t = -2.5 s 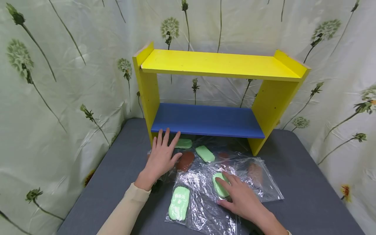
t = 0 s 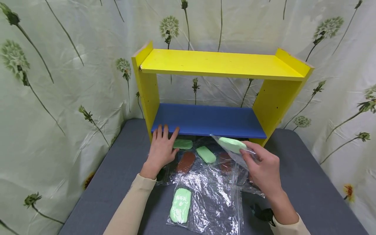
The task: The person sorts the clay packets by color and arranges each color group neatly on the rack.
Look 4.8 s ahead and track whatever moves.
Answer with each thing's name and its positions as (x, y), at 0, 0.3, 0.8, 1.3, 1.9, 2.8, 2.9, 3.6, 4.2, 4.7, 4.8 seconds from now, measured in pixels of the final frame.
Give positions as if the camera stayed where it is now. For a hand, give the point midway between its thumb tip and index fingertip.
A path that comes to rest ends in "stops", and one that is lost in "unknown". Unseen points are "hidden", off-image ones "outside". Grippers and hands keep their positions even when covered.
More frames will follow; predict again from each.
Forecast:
green clay in clear bag: (233, 145) (254, 123) (300, 92) (255, 72) (222, 64) (184, 58) (180, 57) (155, 55) stops
right hand: (240, 149) (265, 128) (313, 99) (260, 74) (220, 68) (184, 73) (182, 73) (156, 69) (171, 84) (182, 103) (187, 109)

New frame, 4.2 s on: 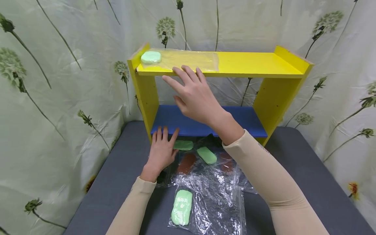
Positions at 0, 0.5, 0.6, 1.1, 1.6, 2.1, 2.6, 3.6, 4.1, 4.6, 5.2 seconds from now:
green clay in clear bag: (182, 208) (182, 208) (182, 208) (182, 208) (182, 208) (182, 208) (180, 210) (182, 204) (184, 199) (187, 186) (200, 163)
right hand: (167, 86) (179, 104) (184, 110) (192, 143) (189, 169) (175, 199) (172, 215) (175, 214) (179, 209) (183, 185) (197, 163)

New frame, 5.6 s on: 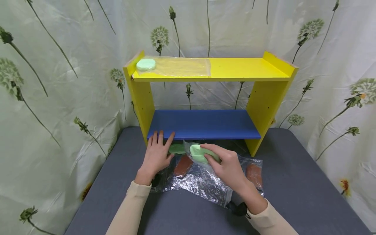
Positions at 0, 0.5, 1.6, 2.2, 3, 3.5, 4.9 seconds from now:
green clay in clear bag: (203, 155) (218, 128) (276, 40) (203, 44) (180, 66) stops
right hand: (201, 152) (219, 128) (271, 49) (195, 47) (178, 62) (171, 70) (193, 112)

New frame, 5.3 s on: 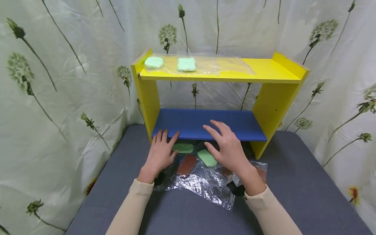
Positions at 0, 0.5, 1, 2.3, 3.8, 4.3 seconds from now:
green clay in clear bag: (207, 158) (207, 158) (206, 158) (211, 160) (252, 63) (271, 52)
right hand: (202, 136) (202, 153) (201, 165) (209, 164) (250, 70) (267, 57)

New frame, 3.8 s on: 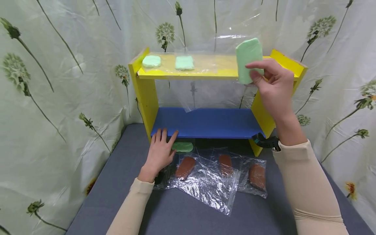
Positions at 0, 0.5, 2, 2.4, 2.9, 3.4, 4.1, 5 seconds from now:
green clay in clear bag: (250, 61) (269, 50) (267, 63) (270, 63) stops
green clay in clear bag: (183, 147) (183, 147) (183, 147) (183, 147) (183, 147) (183, 147) (183, 147) (179, 156)
right hand: (247, 68) (264, 55) (265, 72) (257, 87) (221, 124) (192, 154) (185, 160) (178, 167)

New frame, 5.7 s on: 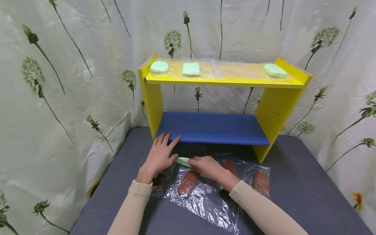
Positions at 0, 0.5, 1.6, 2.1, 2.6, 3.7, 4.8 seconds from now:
green clay in clear bag: (185, 162) (190, 163) (214, 125) (227, 77) (240, 48) (237, 70) (234, 70)
right hand: (189, 169) (195, 167) (222, 130) (231, 88) (239, 58) (238, 75) (240, 82)

